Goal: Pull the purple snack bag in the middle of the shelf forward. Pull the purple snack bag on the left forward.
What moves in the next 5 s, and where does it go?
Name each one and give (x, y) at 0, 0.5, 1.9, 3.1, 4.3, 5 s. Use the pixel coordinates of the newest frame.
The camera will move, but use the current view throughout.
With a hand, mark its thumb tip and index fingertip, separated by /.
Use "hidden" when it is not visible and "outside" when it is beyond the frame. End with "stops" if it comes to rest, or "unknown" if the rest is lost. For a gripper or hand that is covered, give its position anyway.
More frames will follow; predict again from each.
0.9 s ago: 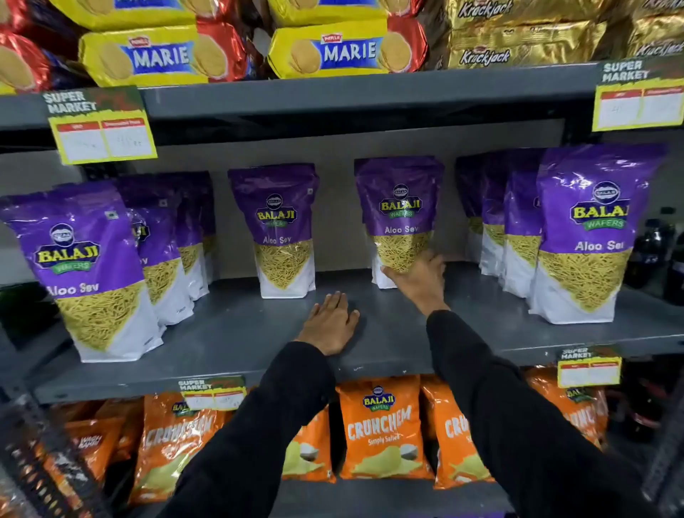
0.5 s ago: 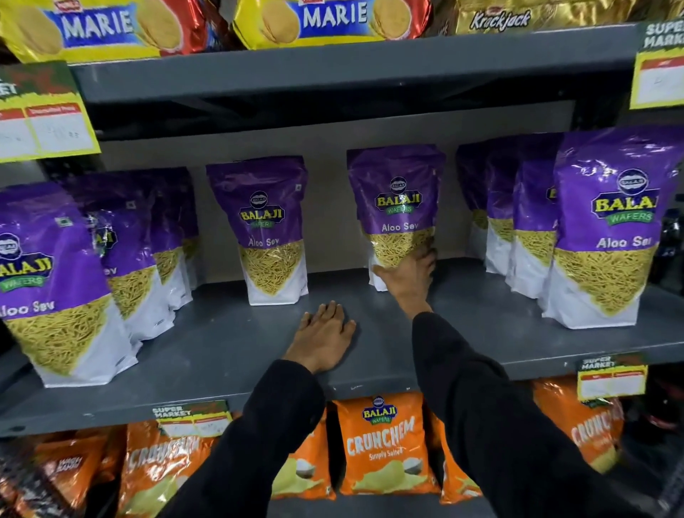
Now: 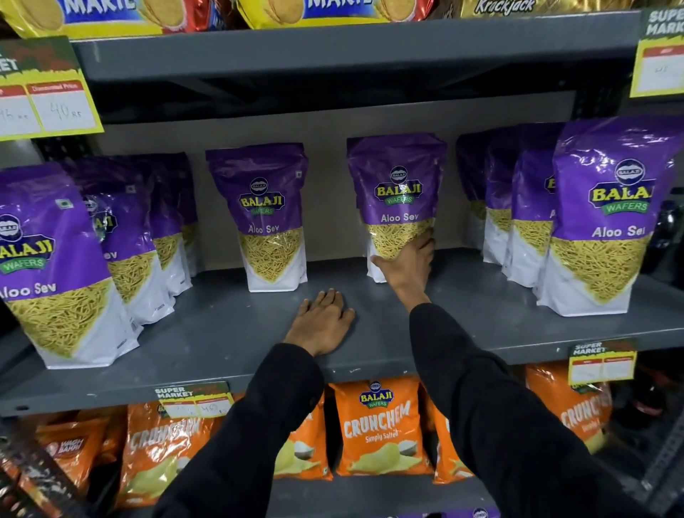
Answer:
purple Aloo Sev snack bag: (398, 207) (414, 224) (426, 233) (418, 233) stops
purple Aloo Sev snack bag: (264, 218) (264, 218) (264, 218) (264, 218) (258, 233) (229, 263)
left hand: (350, 309)/(339, 292) (350, 311)/(340, 299) (351, 311)/(339, 304) (240, 327)/(236, 307) (199, 333)/(205, 310) (200, 335)/(203, 313)
right hand: (369, 261)/(433, 237) (381, 289)/(458, 256) (389, 299)/(474, 269) (267, 305)/(306, 270) (222, 300)/(298, 266) (186, 338)/(284, 298)

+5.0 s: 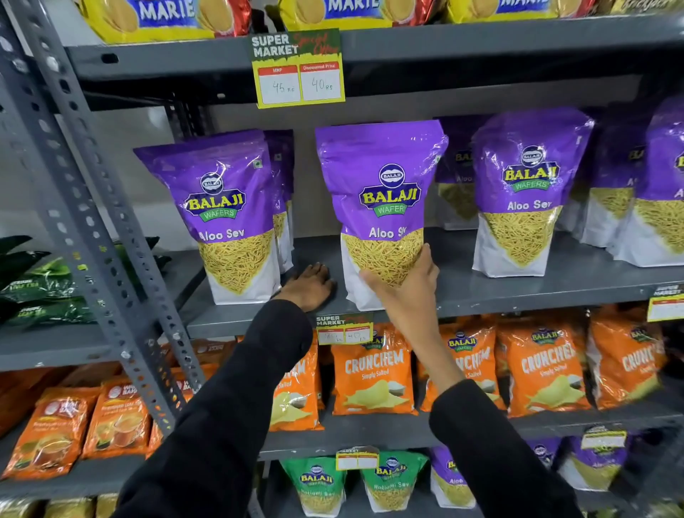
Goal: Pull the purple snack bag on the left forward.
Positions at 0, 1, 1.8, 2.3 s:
right hand: (362, 268)/(425, 243) (348, 272)/(410, 239) (349, 270)/(408, 235) (348, 269)/(406, 233)

